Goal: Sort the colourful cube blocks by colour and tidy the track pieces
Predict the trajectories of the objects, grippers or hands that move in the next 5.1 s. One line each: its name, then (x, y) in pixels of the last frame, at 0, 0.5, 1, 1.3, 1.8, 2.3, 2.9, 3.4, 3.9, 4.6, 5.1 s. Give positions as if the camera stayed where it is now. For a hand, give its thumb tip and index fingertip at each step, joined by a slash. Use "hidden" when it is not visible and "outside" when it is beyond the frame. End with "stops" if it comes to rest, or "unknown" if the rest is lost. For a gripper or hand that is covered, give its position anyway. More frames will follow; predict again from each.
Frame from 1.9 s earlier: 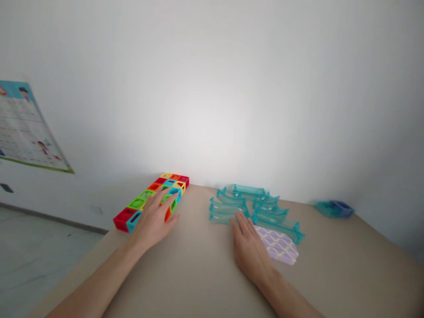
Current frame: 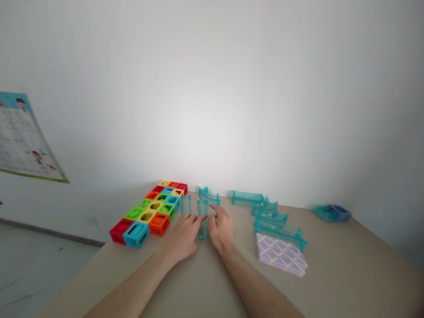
short straight teal track: (203, 219) (202, 221) (206, 214) (206, 212) (198, 213) (197, 211) (201, 210) (201, 210) (201, 210) hidden hidden
short straight teal track: (185, 207) (185, 207) (185, 207) (185, 207) (192, 200) (192, 206) (188, 205) (192, 206) (196, 208) stops
curved teal track: (209, 197) (212, 198) (215, 197) (213, 195) (204, 198) (207, 200) (208, 202) (210, 210) (215, 207) stops
long straight teal track: (248, 198) (248, 198) (248, 198) (248, 198) (248, 198) (248, 198) (248, 198) (248, 198) (246, 198) (191, 202) (195, 201)
left hand: (193, 232)/(206, 218) (187, 231)/(208, 222) (199, 230)/(209, 221) (201, 228)/(207, 217) (198, 226)/(198, 203) (198, 220)/(197, 207) (187, 210)/(185, 203) (190, 212)/(189, 204) (193, 217)/(188, 200) (194, 219)/(189, 196) (194, 213)/(195, 207)
right hand: (214, 213)/(212, 203) (218, 204)/(219, 204) (221, 203)/(221, 198) (217, 203)/(216, 194) (208, 212)/(198, 200) (207, 216)/(199, 200) (218, 208)/(212, 202) (216, 205)/(212, 200) (236, 207)/(232, 195) (201, 215)/(194, 211) (203, 209)/(198, 212)

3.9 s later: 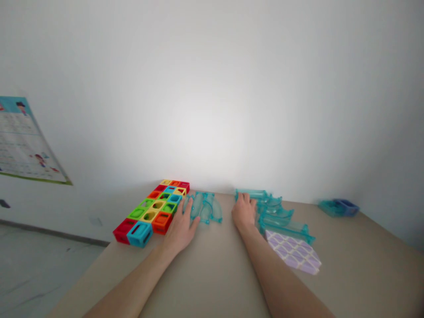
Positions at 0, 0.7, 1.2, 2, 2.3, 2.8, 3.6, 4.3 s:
short straight teal track: (206, 208) hidden hidden (226, 199) (226, 203) (239, 205) stops
long straight teal track: (251, 194) (195, 201) (200, 200) (195, 198) (199, 202) (210, 200) stops
pair of curved teal tracks: (276, 214) (276, 214) (276, 214) (276, 214) (276, 214) (279, 212) (269, 211) (214, 207)
left hand: (198, 216)/(192, 199) (199, 218)/(192, 195) (198, 211)/(199, 205) (194, 208)/(193, 209) (197, 211)/(193, 202) (193, 212)/(193, 200) (191, 212)/(194, 193) (209, 220)/(214, 201)
right hand: (240, 204)/(236, 192) (206, 213)/(199, 210) (208, 207)/(203, 210) (229, 200)/(227, 198) (234, 211)/(228, 200) (269, 226)/(265, 213) (264, 216)/(258, 216) (220, 217)/(216, 219)

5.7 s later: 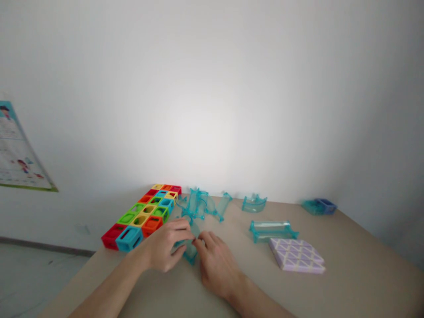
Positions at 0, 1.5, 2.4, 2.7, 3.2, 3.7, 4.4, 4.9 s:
pair of curved teal tracks: (187, 242) (180, 233) (185, 233) (185, 234) (185, 234) (185, 234) (174, 229) (175, 234)
long straight teal track: (273, 232) (206, 221) (207, 246) (205, 252) (205, 252) (205, 252) (208, 254) (213, 251)
curved teal track: (254, 204) (254, 204) (254, 204) (255, 203) (229, 192) (207, 204) (211, 212) (211, 212)
purple and white snake puzzle: (296, 254) (296, 254) (296, 254) (296, 254) (296, 254) (296, 254) (296, 254) (266, 254)
left hand: (184, 244)/(194, 246) (196, 246)/(201, 220) (184, 219)/(181, 211) (183, 220)/(181, 212) (183, 217)/(184, 203) (185, 219)/(192, 218) (206, 290)/(220, 248) (222, 269)/(230, 247)
right hand: (206, 261)/(194, 248) (214, 258)/(202, 252) (203, 267)/(196, 261) (245, 214)/(242, 198) (228, 212)/(224, 213) (209, 223)/(206, 228) (245, 233)/(242, 220) (259, 256)/(262, 235)

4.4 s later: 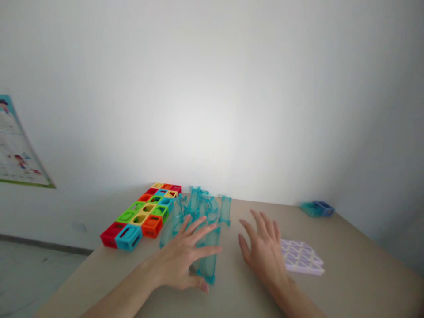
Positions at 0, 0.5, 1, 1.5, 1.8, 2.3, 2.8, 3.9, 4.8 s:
long straight teal track: (209, 254) (214, 251) hidden hidden hidden hidden hidden (215, 234) (215, 234)
purple and white snake puzzle: (299, 256) (267, 255) (230, 249) (228, 238) (226, 231) (222, 238) (227, 249) (219, 242) (219, 243)
left hand: (207, 290)/(221, 249) (222, 269)/(231, 248) (221, 245)/(222, 235) (222, 243)/(215, 233) (219, 237)/(211, 230) (222, 231)/(218, 232) (226, 244)/(218, 237) (221, 242)/(217, 243) (222, 241)/(215, 247)
right hand: (245, 234)/(243, 221) (259, 257)/(262, 236) (224, 260)/(249, 221) (224, 259)/(220, 247) (225, 258)/(224, 251) (239, 253)/(228, 243) (232, 254)/(225, 257) (235, 257)/(230, 272) (230, 267)/(230, 282)

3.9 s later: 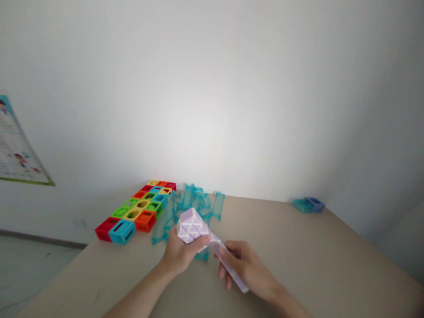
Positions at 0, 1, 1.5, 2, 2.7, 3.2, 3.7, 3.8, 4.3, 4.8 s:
purple and white snake puzzle: (201, 233) (199, 234) (204, 235) (209, 236) (211, 254) (225, 267) (214, 255) (214, 256) (212, 244) (213, 250)
right hand: (220, 248)/(216, 262) (213, 257)/(214, 271) (222, 248)/(219, 249) (224, 246)/(221, 252) (227, 245)/(226, 244) (227, 248)/(221, 239) (226, 244)/(216, 239) (225, 248)/(216, 242) (225, 266)/(223, 268) (223, 275)/(230, 276)

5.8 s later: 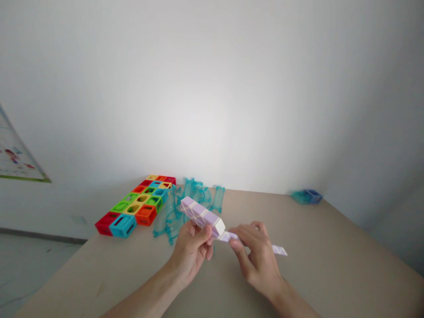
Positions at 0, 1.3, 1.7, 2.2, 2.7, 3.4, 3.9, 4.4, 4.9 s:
purple and white snake puzzle: (212, 224) (224, 229) (231, 231) (231, 232) (231, 233) (231, 230) (239, 231) (250, 236) (260, 257)
left hand: (212, 225)/(210, 229) (197, 212)/(192, 224) (205, 219)/(209, 221) (204, 217)/(204, 225) (203, 213)/(200, 226) (206, 216)/(206, 218) (210, 220)/(210, 227) (213, 222)/(217, 228) (220, 234)/(218, 242)
right hand: (231, 240)/(228, 244) (229, 235)/(233, 242) (230, 234)/(237, 242) (228, 234)/(237, 241) (227, 233)/(234, 241) (230, 235)/(234, 240) (233, 242)/(236, 253) (219, 239)/(218, 241) (224, 247)/(231, 271)

